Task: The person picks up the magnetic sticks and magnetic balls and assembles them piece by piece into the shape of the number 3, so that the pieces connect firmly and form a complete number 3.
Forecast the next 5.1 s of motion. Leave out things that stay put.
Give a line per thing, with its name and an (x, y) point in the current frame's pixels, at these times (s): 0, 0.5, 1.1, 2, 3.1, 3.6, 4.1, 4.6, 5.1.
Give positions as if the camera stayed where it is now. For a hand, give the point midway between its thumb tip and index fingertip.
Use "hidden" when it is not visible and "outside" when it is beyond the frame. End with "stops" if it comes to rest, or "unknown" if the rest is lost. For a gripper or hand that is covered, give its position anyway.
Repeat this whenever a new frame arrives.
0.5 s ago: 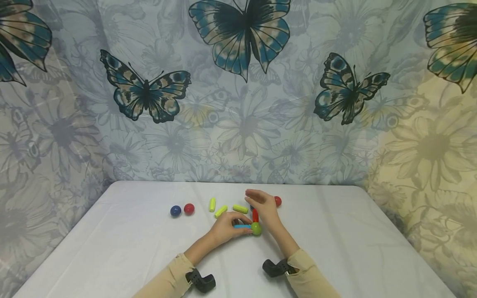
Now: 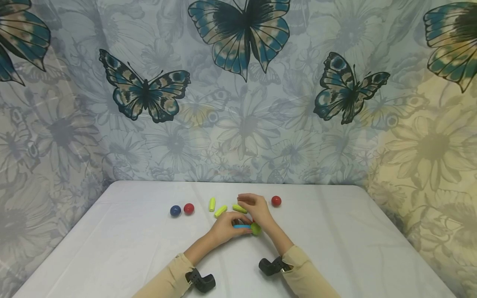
yellow-green magnetic stick: (239, 208) (236, 205) (237, 206) (237, 205) (251, 190) (254, 192) stops
right hand: (246, 199) (243, 203) (243, 206) (245, 204) (260, 190) (263, 192) stops

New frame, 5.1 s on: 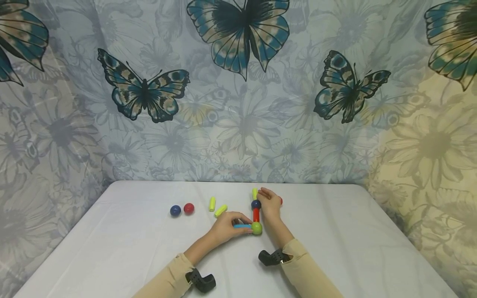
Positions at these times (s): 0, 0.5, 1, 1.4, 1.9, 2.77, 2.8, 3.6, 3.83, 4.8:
red magnetic ball: (281, 201) (281, 201) (281, 201) (281, 201) (281, 201) (277, 198) (276, 198) (267, 188) (265, 188) (259, 183)
right hand: (266, 192) (270, 185) (280, 188) (285, 195) (286, 199) (283, 197) (283, 197) (274, 187) (272, 186) (265, 182)

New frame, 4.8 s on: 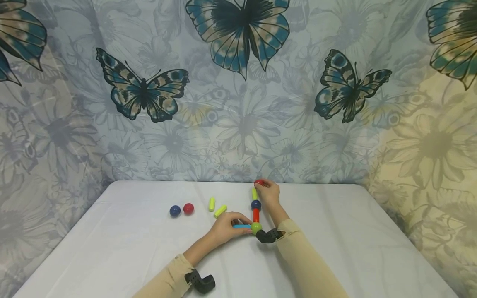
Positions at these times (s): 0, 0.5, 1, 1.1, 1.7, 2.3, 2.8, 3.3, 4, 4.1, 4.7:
left hand: (259, 228) (259, 229) (259, 229) (259, 229) (259, 231) (258, 235) (250, 213) (231, 200) (222, 200) (222, 201) (221, 204)
right hand: (265, 182) (261, 181) (260, 182) (260, 183) (261, 185) (260, 189) (262, 195) (262, 199) stops

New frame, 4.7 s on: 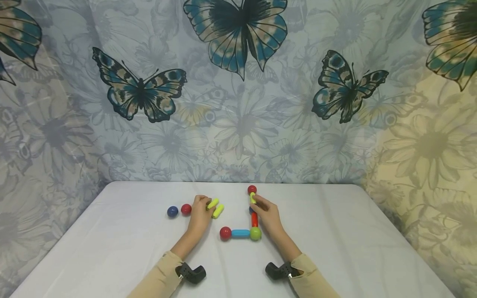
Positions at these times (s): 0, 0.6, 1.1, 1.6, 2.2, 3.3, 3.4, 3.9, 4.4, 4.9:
yellow-green magnetic stick: (212, 204) (218, 198) (226, 194) (234, 192) (237, 189) (242, 189) stops
left hand: (219, 204) (225, 199) (233, 195) (241, 193) (244, 190) (246, 190) stops

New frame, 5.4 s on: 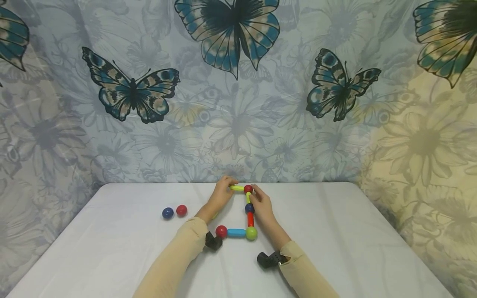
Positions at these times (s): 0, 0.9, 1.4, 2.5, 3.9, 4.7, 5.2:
dark blue magnetic ball: (168, 213) (168, 213) (168, 213) (167, 204) (214, 190) (222, 189) (223, 189)
left hand: (241, 188) (222, 193) (191, 200) (176, 207) (223, 190) (231, 190) (232, 190)

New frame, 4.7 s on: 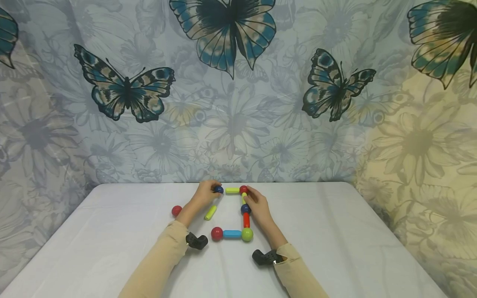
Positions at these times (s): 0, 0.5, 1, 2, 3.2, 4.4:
left hand: (228, 190) (228, 190) (228, 190) (225, 194) (219, 212) (228, 211)

